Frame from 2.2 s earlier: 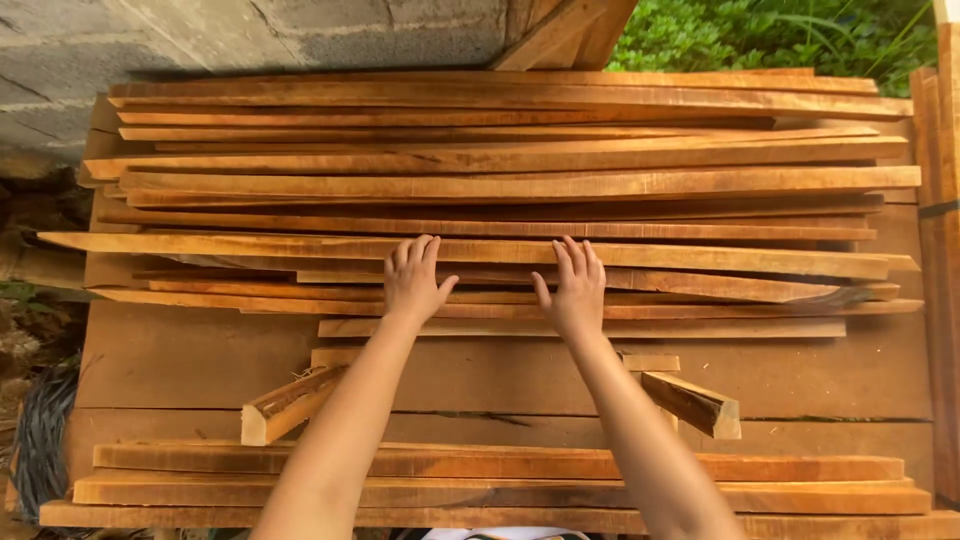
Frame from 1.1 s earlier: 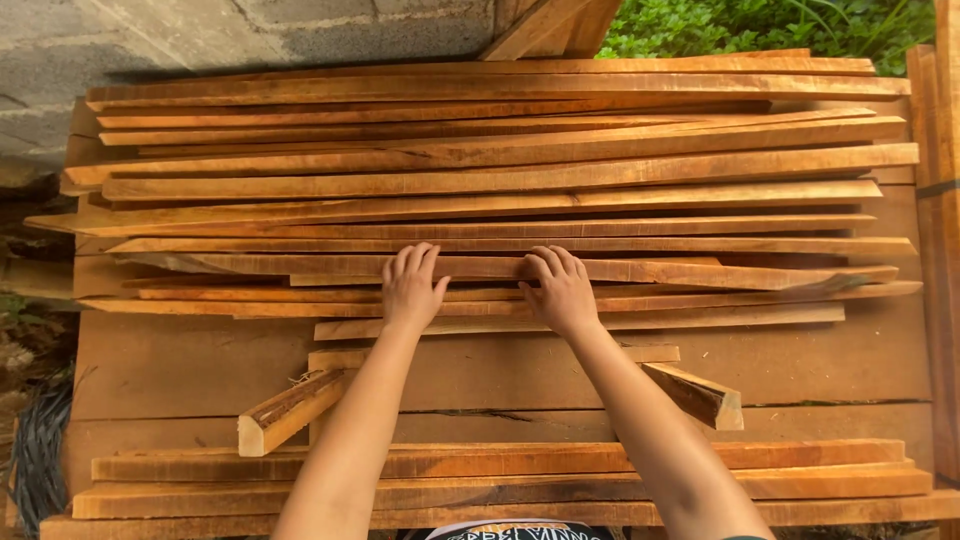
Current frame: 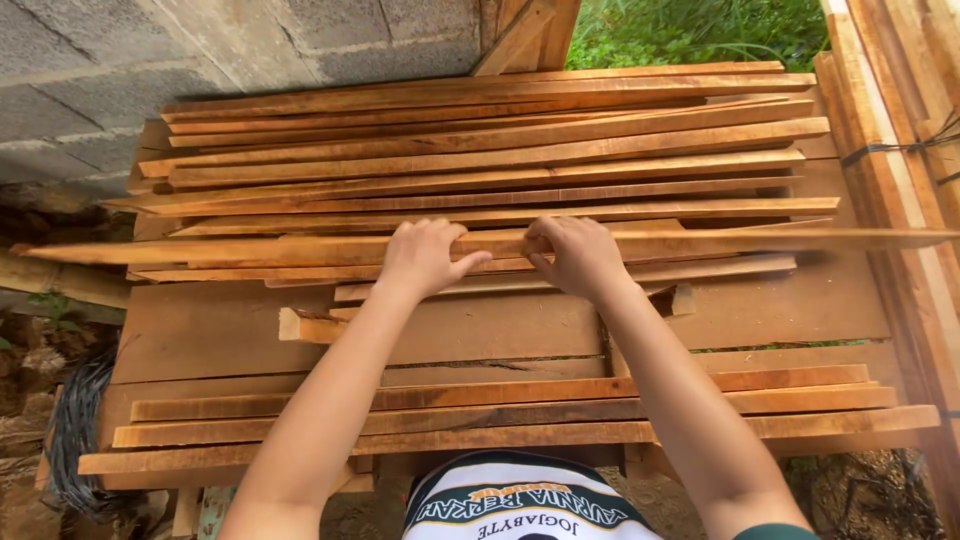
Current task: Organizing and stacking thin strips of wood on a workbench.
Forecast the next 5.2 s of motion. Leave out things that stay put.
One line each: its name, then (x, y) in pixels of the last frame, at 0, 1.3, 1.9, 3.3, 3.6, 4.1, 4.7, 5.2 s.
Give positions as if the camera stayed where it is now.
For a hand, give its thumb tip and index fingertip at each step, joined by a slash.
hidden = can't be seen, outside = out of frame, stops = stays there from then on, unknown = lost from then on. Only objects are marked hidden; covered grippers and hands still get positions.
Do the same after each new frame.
tapered wood strip with a dark bark patch: (492, 243) (484, 400) (477, 403) (479, 400) stops
left hand: (484, 252)/(462, 236) (471, 429)/(460, 388) (479, 428)/(462, 392) (473, 453)/(466, 389) (472, 459)/(468, 389) (481, 429)/(468, 385) (474, 431)/(465, 394) (475, 434)/(466, 385)
right hand: (534, 260)/(536, 239) (502, 414)/(505, 389) (500, 411)/(504, 389) (483, 431)/(514, 393) (487, 425)/(509, 388) (499, 410)/(507, 384) (498, 412)/(509, 395) (497, 410)/(497, 383)

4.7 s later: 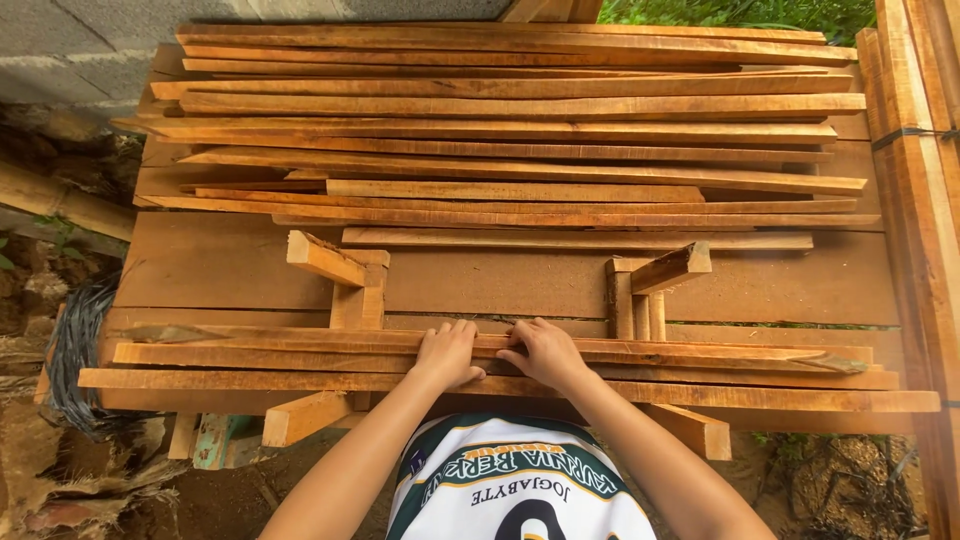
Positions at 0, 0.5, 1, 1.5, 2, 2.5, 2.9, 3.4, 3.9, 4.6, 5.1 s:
left hand: (476, 373)/(471, 337) (477, 375)/(472, 328) (479, 373)/(471, 330) (478, 353)/(469, 330) (481, 352)/(472, 331) (481, 403)/(472, 327) (474, 397)/(473, 327) stops
right hand: (503, 355)/(515, 340) (501, 352)/(503, 327) (501, 349)/(508, 330) (498, 345)/(506, 327) (496, 353)/(504, 330) (486, 337)/(504, 336) (479, 326)/(512, 339) (493, 341)/(513, 334) (484, 330)/(512, 336) (480, 347)/(516, 336) (489, 353)/(500, 330)

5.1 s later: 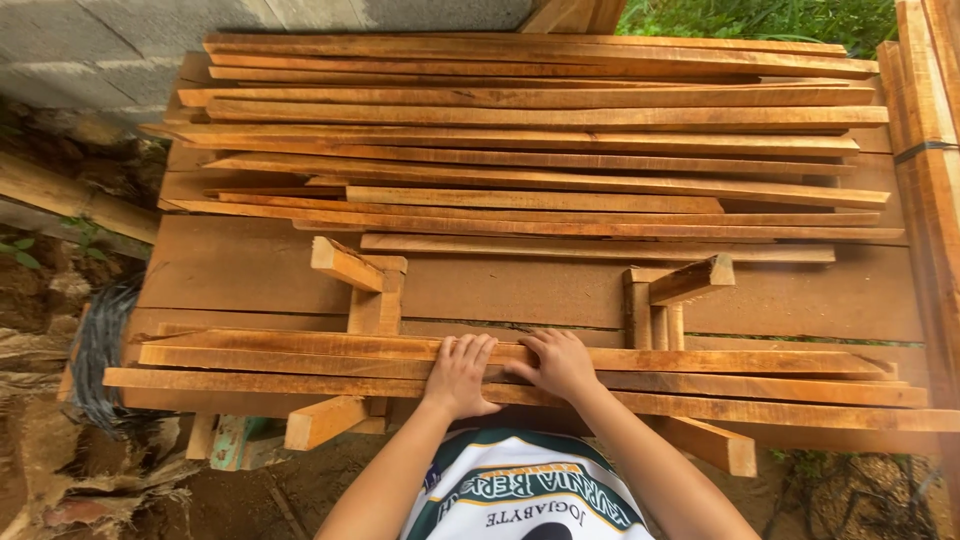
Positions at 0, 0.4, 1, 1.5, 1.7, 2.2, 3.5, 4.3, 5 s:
tapered wood strip with a dark bark patch: (513, 354) (514, 356) (504, 344) (511, 350) (498, 351) (505, 354) (496, 354) stops
bundle of long wood strips: (522, 381) (522, 381) (522, 381) (522, 381) (522, 381) (522, 381) (522, 381) (500, 383) (504, 372)
left hand: (493, 409)/(495, 340) (481, 406)/(493, 337) (477, 395)/(489, 332) (503, 407)/(491, 335) (491, 415)/(487, 332) (487, 407)/(492, 339) (483, 408)/(491, 342) (417, 394)/(408, 423) (411, 361)/(431, 363)
right hand: (510, 366)/(521, 342) (525, 414)/(525, 331) (529, 404)/(529, 333) (513, 410)/(522, 334) (523, 417)/(528, 335) (522, 402)/(540, 347) (516, 382)/(530, 345) (609, 416)/(600, 437) (610, 379)/(595, 379)

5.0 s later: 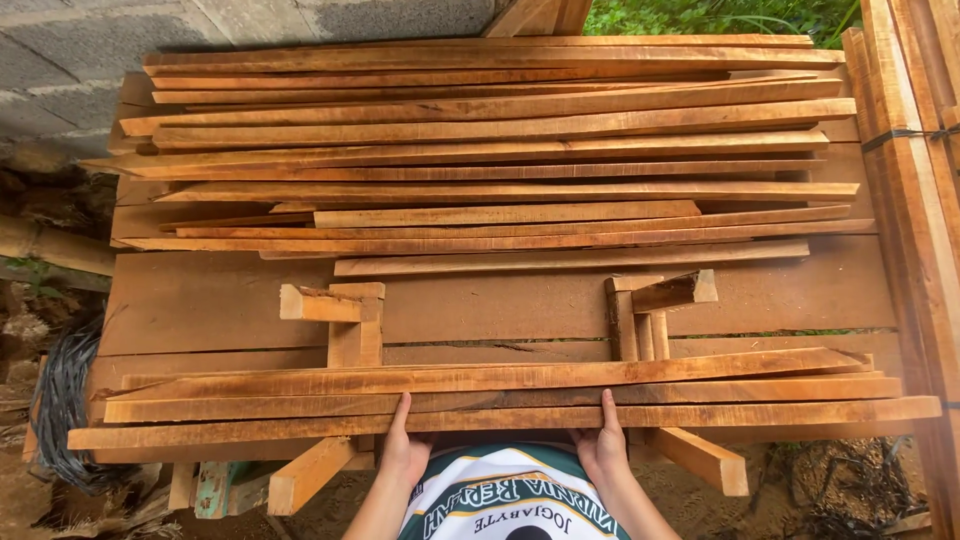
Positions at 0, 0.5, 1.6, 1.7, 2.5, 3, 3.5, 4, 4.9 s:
tapered wood strip with a dark bark patch: (489, 375) (493, 320) (487, 318) (487, 318) (484, 324) (485, 324) (484, 325) (488, 323) (495, 317)
bundle of long wood strips: (501, 399) (505, 341) (499, 340) (499, 340) (494, 343) (494, 344) (493, 345) (496, 346) (507, 342)
left hand: (404, 397)/(424, 393) (408, 323)/(418, 346) (450, 390)/(439, 360) (452, 388)/(436, 348) (441, 372)/(451, 308) (442, 373)/(449, 308) (443, 377)/(450, 310) (476, 405)/(473, 410) (464, 322)/(463, 339)
right hand: (608, 395)/(592, 392) (605, 330)/(594, 340) (560, 380)/(578, 349) (547, 382)/(569, 335) (542, 382)/(541, 308) (543, 380)/(540, 308) (542, 382)/(540, 310) (510, 343)/(554, 334) (506, 326)/(533, 316)

